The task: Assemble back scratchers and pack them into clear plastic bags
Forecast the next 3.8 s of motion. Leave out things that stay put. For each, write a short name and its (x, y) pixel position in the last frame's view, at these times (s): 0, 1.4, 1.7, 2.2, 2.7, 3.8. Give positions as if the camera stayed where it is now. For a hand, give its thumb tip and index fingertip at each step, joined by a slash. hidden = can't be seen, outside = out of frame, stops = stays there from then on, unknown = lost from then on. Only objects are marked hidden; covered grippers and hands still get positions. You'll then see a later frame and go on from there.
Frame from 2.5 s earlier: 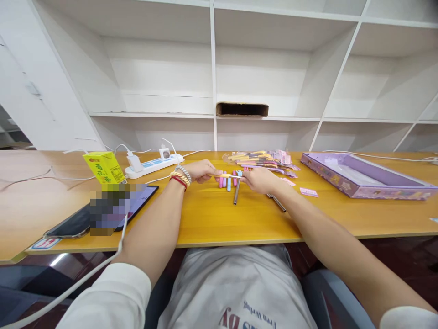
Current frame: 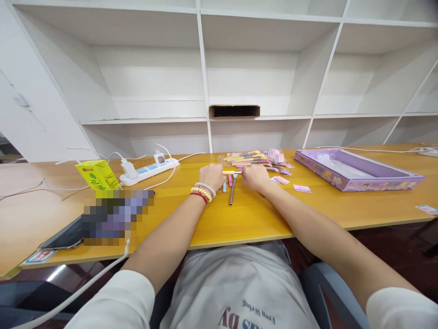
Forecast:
yellow telescopic back scratcher: (237, 173) (242, 166) (235, 161) (240, 173) (238, 166) (241, 163)
left hand: (221, 174)/(220, 173) (229, 169)/(224, 171) (223, 171)/(222, 175) (241, 189)/(237, 190) (240, 175)/(237, 179) (233, 170)/(230, 173)
right hand: (245, 174)/(246, 173) (250, 168)/(248, 163) (251, 156)/(252, 150) (253, 151)/(251, 149) (243, 159)/(243, 163) (246, 159)/(249, 162)

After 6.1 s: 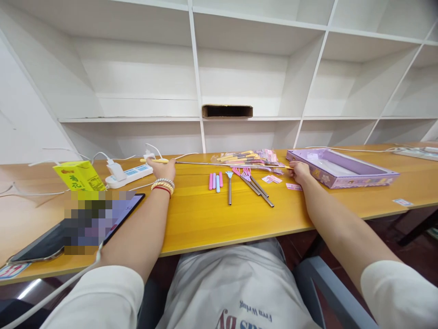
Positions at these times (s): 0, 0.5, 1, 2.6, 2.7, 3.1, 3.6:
yellow telescopic back scratcher: (224, 164) (230, 163) (232, 163) (262, 149) (264, 143) (235, 167) (237, 167)
right hand: (288, 165)/(291, 164) (299, 158)/(303, 158) (285, 157)/(286, 161) (290, 150)/(296, 156) (293, 149)/(298, 155) (266, 157)/(271, 163) (262, 157)/(266, 165)

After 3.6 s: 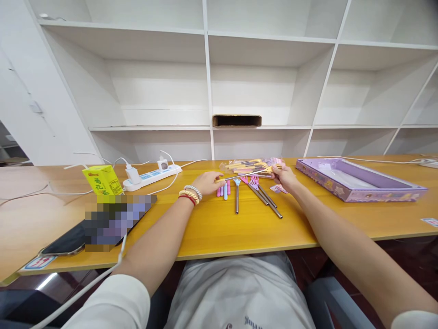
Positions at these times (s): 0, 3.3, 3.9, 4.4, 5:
yellow telescopic back scratcher: (244, 175) (240, 178) (240, 175) (243, 175) (228, 180)
left hand: (226, 182)/(224, 177) (178, 171)/(179, 176) (210, 172)/(207, 181) (230, 168)/(222, 177) (242, 180)/(237, 180)
right hand: (270, 165)/(274, 173) (301, 170)/(302, 172) (265, 169)/(271, 176) (251, 169)/(259, 178) (245, 183)/(245, 179)

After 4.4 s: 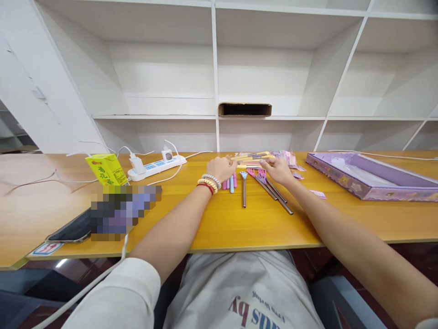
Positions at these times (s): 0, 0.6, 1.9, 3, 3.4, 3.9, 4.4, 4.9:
yellow telescopic back scratcher: (250, 167) (234, 172) (246, 158) (245, 164) (248, 166) (251, 166) (252, 174) (254, 175)
left hand: (237, 160)/(228, 169) (249, 172)/(244, 172) (173, 154)/(173, 160) (169, 157)/(165, 157) (168, 158)/(173, 160) (231, 165)/(221, 175) (243, 176)/(234, 182) (242, 177)/(235, 185)
right hand: (260, 161)/(268, 171) (253, 176)/(252, 171) (316, 152)/(318, 156) (308, 167)/(315, 162) (312, 168)/(317, 163) (270, 167)/(271, 160) (265, 174)/(266, 173) (265, 178)/(268, 177)

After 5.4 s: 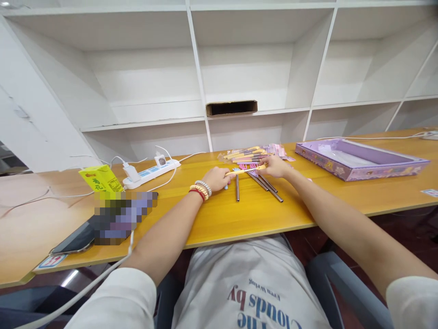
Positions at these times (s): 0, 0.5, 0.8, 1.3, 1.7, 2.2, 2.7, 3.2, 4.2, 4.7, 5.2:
yellow telescopic back scratcher: (246, 170) (245, 169) (246, 169) (247, 165) (248, 166) (241, 153) (249, 161) (233, 154) stops
purple cardboard tray: (357, 159) (357, 159) (357, 159) (357, 159) (357, 159) (357, 159) (357, 159) (356, 158) (335, 156) stops
left hand: (235, 175)/(230, 183) (232, 174)/(229, 180) (233, 175)/(230, 181) (231, 170)/(228, 172) (235, 170)/(233, 173) (227, 164)/(224, 166) (239, 174)/(236, 174) (226, 167)/(223, 168) stops
right hand: (256, 172)/(259, 170) (255, 170)/(259, 171) (256, 170)/(259, 170) (258, 165)/(260, 164) (256, 168)/(260, 169) (257, 166)/(259, 162) (254, 170)/(252, 160) (317, 154)/(325, 149) (330, 153)/(338, 154) unknown

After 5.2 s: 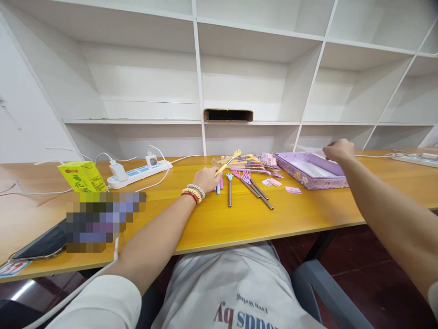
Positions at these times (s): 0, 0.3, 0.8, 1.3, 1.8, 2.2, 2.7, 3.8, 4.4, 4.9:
yellow telescopic back scratcher: (228, 162) (223, 151) (223, 151) (241, 162) (250, 157) (242, 158) (248, 157) (227, 166) (233, 167) (231, 164)
clear plastic bag: hidden (265, 130) (206, 172) (201, 176) (202, 179) (201, 179) (201, 177) (187, 140) (182, 143) (190, 145)
left hand: (221, 173)/(218, 175) (217, 166)/(214, 167) (219, 167)/(215, 172) (232, 179)/(227, 179) (234, 191)/(234, 184) (232, 186)/(233, 187) (233, 181)/(229, 187) (211, 160)/(210, 162) (206, 156)/(205, 160) (213, 159)/(213, 160)

